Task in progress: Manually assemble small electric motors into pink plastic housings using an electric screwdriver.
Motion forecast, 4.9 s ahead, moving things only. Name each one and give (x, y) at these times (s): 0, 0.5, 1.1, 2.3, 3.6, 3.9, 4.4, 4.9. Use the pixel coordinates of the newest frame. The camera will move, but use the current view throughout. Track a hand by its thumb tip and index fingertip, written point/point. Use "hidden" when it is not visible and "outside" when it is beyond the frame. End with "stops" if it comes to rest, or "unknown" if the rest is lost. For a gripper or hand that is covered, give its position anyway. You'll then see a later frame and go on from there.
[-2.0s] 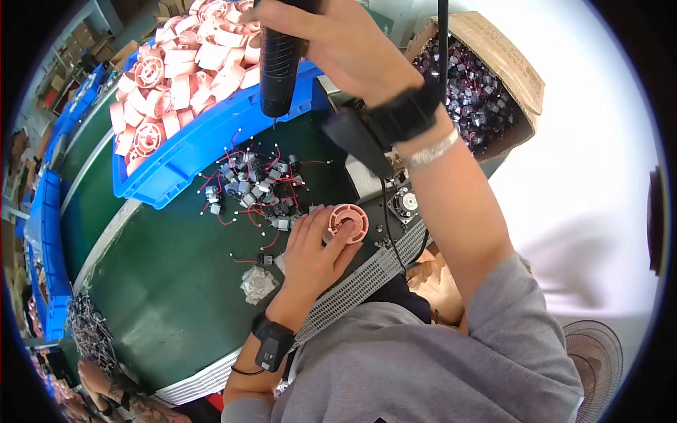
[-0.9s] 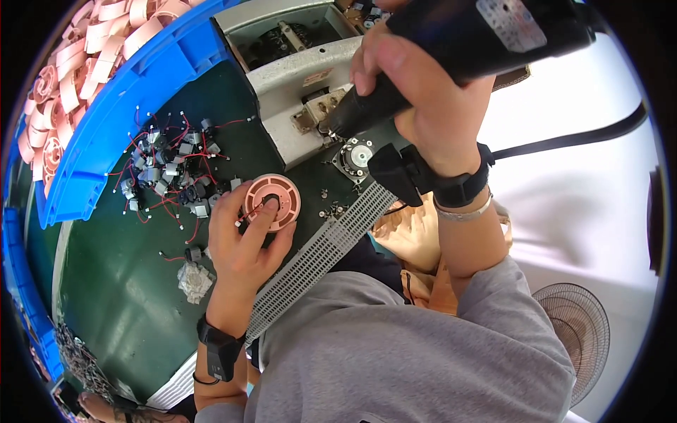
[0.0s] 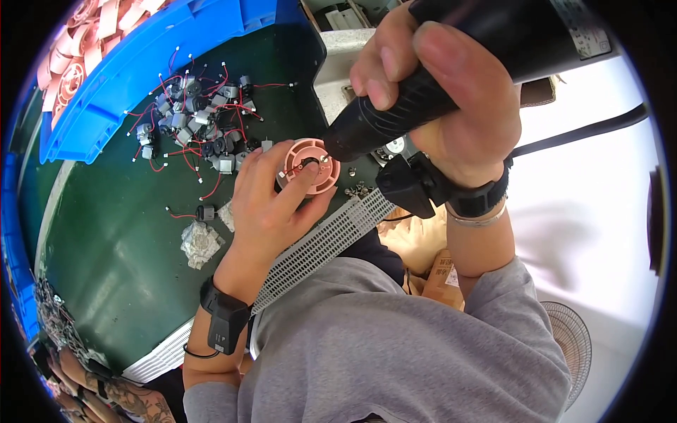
black electric screwdriver: (471, 66) (469, 67) outside outside outside hidden (508, 61) (506, 68)
round pink plastic housing: (311, 166) (313, 166) (88, 218) (76, 235) hidden hidden hidden hidden
round pink plastic housing: hidden hidden hidden (275, 158) (311, 164) (313, 167) (302, 169) (300, 170)
small motor with red wires: hidden hidden hidden (335, 123) (312, 163) (312, 166) (299, 168) (297, 168)
left hand: (322, 187)/(313, 167) (323, 191)/(316, 171) (107, 205)/(100, 201) (267, 153)/(261, 143) (325, 198)/(285, 163) (324, 192)/(320, 164) (312, 194)/(303, 165) (311, 195)/(299, 167)
right hand: (378, 41)/outside (360, 54)/(363, 14) outside (334, 142)/(340, 103) (330, 112)/(336, 81) unknown

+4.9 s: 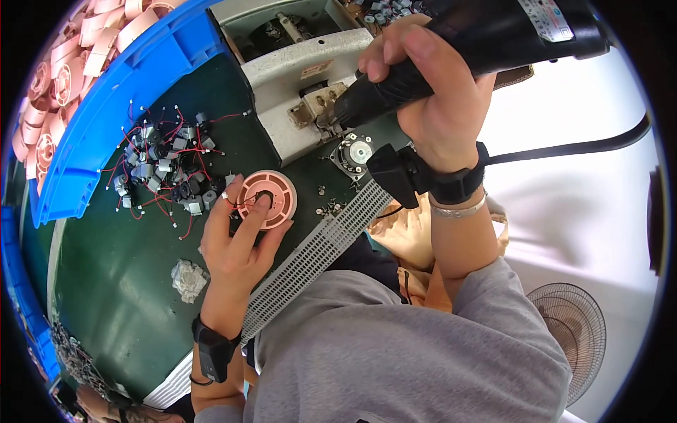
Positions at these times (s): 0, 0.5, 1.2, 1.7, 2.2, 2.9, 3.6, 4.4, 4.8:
black electric screwdriver: (460, 51) (463, 50) (461, 55) (460, 61) (424, 58) (432, 56) (438, 79) (446, 76) outside
round pink plastic housing: (267, 199) (266, 199) (268, 200) (268, 198) (272, 192) (273, 193) (277, 193) (280, 193) (182, 211)
small motor with red wires: (263, 198) (264, 199) (265, 199) (266, 196) (269, 191) (271, 191) (275, 192) (278, 192) hidden
left hand: (283, 221)/(263, 197) (282, 218)/(263, 197) (284, 218)/(263, 196) (282, 216)/(265, 196) (290, 213)/(271, 193) (290, 212)/(271, 192) (293, 216)/(274, 194) (293, 214)/(277, 197) (193, 218)/(159, 215)
right hand: (420, 38)/(405, 44) (421, 44)/(398, 46) (421, 47)/(404, 48) (431, 51)/(405, 43) (362, 65)/(318, 112) (369, 67)/(325, 103) (372, 67)/(312, 115) (273, 124)/(260, 34) unknown

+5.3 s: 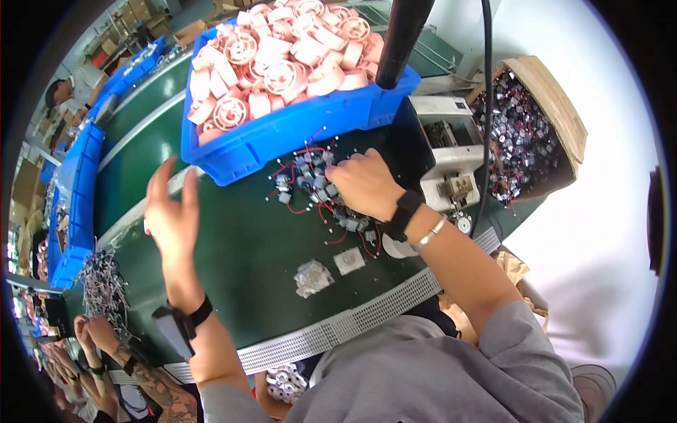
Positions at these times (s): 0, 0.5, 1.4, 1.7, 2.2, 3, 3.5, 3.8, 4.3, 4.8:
black electric screwdriver: (407, 21) (407, 21) (407, 21) (378, 32) (326, 59) (518, 158) (521, 158) (534, 166) (531, 180) (537, 183)
round pink plastic housing: hidden (249, 80) (410, 234) stops
small motor with red wires: hidden (361, 250) (415, 231) (413, 234) (408, 235) (400, 236) (400, 237) (407, 235) (406, 230) (404, 240)
left hand: (185, 171)/(167, 160) (271, 88)/(251, 80) (413, 242)/(402, 212) (416, 254)/(398, 216) (410, 254)/(413, 231) (395, 245)/(400, 233) (395, 247)/(400, 236) (401, 243)/(406, 231) (400, 234)/(401, 225) (404, 244)/(405, 232)
right hand: (343, 184)/(338, 176) (368, 249)/(362, 238) (411, 240)/(415, 225) (416, 240)/(411, 226) (414, 23)/(364, 5) (514, 157)/(529, 128) (496, 158)/(502, 137) (553, 177)/(536, 132) (536, 170)/(510, 119) (520, 185)/(520, 120)

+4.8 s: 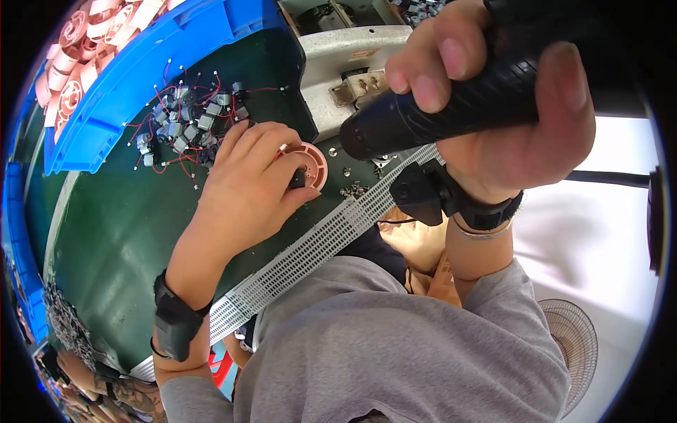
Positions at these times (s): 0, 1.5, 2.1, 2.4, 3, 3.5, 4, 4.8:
black electric screwdriver: (508, 85) (452, 75) (449, 73) (446, 77) hidden hidden hidden hidden
round pink plastic housing: (301, 169) (303, 169) (306, 170) (308, 170) (80, 233) (61, 283) (61, 283) hidden
round pink plastic housing: hidden hidden hidden hidden hidden hidden (162, 144) (300, 172)
small motor with red wires: hidden hidden hidden hidden hidden (183, 103) (286, 161) (302, 166)
left hand: (300, 182)/(297, 165) (310, 196)/(300, 175) (313, 197)/(304, 176) (313, 201)/(303, 177) (89, 226)/(81, 224) (82, 103)/(69, 91) (186, 143)/(152, 99) (314, 195)/(292, 134)
right hand: (494, 57)/outside (505, 54)/outside (401, 58)/outside (381, 58)/(356, 0) (199, 123)/(179, 99) (191, 111)/(187, 102) (291, 175)/(276, 138) (311, 177)/(301, 155)

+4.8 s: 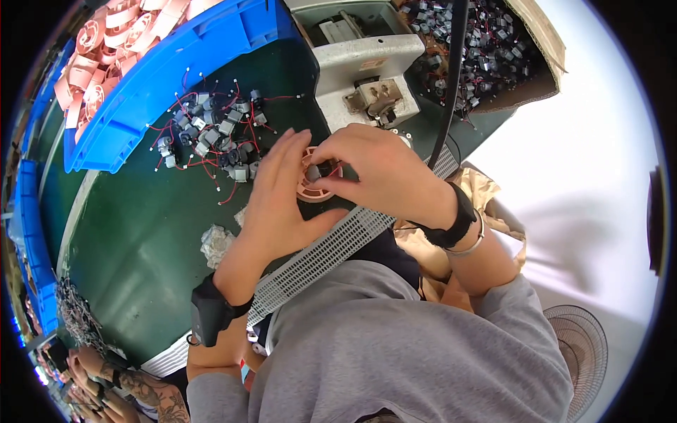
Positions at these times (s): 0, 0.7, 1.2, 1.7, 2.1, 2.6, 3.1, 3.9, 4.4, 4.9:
black electric screwdriver: outside outside (479, 51) (480, 63) (497, 70) (440, 71) (438, 67) (417, 76) (405, 81) outside
round pink plastic housing: (316, 176) (322, 170) (314, 173) (314, 174) (313, 174) (321, 169) (321, 170) (325, 172) (327, 172) (157, 180)
left hand: (330, 198)/(309, 140) (329, 195)/(330, 171) (316, 192)/(315, 169) (315, 192)/(315, 170) (317, 193)/(315, 170) (324, 193)/(320, 169) (325, 193)/(321, 172) (324, 195)/(322, 172) (330, 195)/(326, 173) (174, 188)/(147, 183)

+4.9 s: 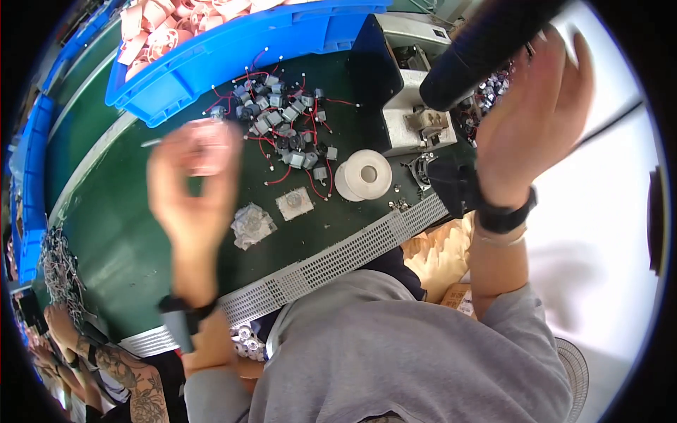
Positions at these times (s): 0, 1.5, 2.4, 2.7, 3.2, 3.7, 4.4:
black electric screwdriver: (492, 37) (492, 37) (492, 37) (492, 37) outside (524, 96) (525, 110)
small motor with red wires: hidden (420, 135) (379, 165) (369, 173) (364, 177) (356, 176) (354, 178)
left hand: (221, 159)/(196, 146) (375, 204)/(370, 149) (369, 201)/(346, 160) (371, 200)/(346, 165) (367, 203)/(368, 174) (357, 202)/(360, 178) (357, 203)/(358, 178)
right hand: (508, 40)/(503, 23) (418, 154)/(413, 119) (380, 179)/(382, 153) (366, 183)/(368, 166) unknown

